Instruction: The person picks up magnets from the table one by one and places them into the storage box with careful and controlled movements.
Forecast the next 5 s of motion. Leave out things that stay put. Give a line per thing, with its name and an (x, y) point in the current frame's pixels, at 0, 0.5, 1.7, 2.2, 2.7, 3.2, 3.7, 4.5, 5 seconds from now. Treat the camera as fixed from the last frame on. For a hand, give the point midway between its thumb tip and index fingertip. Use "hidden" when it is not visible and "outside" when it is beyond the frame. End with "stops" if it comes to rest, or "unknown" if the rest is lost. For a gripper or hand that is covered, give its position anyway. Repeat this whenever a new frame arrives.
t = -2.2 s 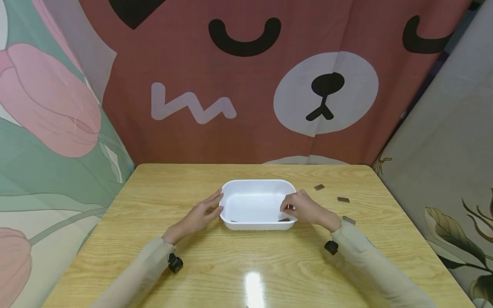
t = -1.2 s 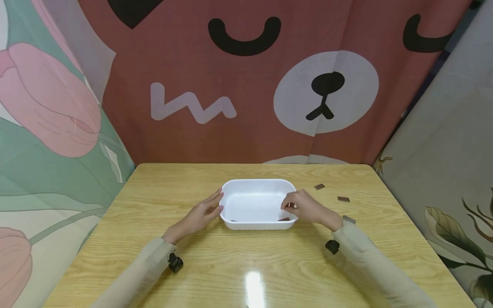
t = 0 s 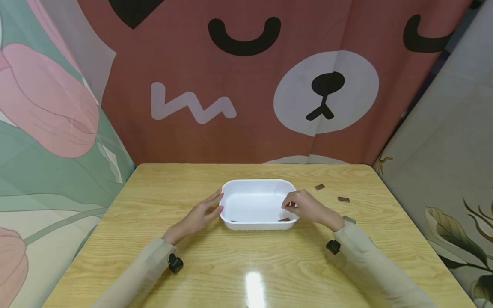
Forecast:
right hand: (285, 210) (286, 210) (288, 206) (290, 205) (291, 203) (293, 203) (295, 201) (302, 196) (310, 195)

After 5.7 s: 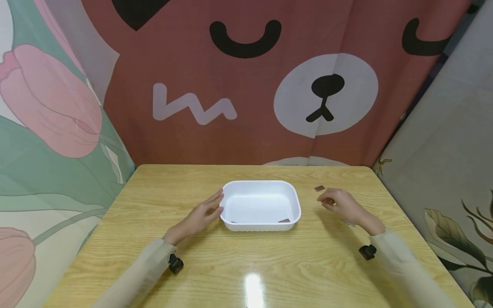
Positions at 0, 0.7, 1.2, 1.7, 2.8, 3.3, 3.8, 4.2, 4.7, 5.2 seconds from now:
right hand: (322, 204) (328, 209) (333, 214) (339, 218) (349, 223) (350, 224) (350, 224) (349, 224) (345, 225) (342, 225)

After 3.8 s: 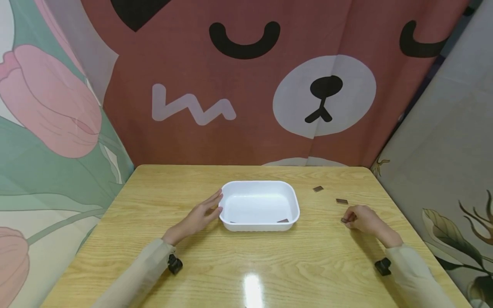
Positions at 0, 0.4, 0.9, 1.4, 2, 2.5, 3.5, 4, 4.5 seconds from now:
small flat rectangular magnet: (345, 221) (344, 221) (341, 223) (338, 223) (335, 221) (332, 219) (326, 212) (322, 209) (319, 205)
right hand: (348, 224) (348, 224) (343, 225) (340, 225) (339, 223) (335, 221) (330, 214) (326, 211) (324, 207)

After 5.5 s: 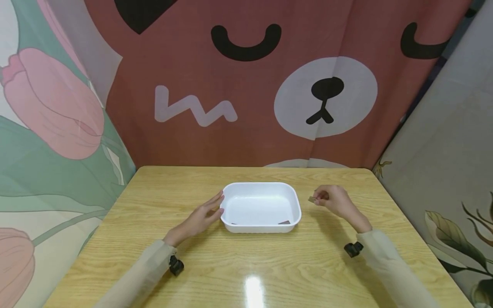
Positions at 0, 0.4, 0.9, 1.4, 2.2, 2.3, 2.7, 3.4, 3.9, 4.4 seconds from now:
small flat rectangular magnet: (313, 199) (307, 197) (303, 193) (297, 191) (286, 192) (285, 192) (283, 193) (279, 193) (275, 195) (274, 197)
right hand: (317, 200) (311, 198) (308, 194) (303, 192) (291, 193) (289, 193) (286, 193) (282, 192) (279, 194) (278, 196)

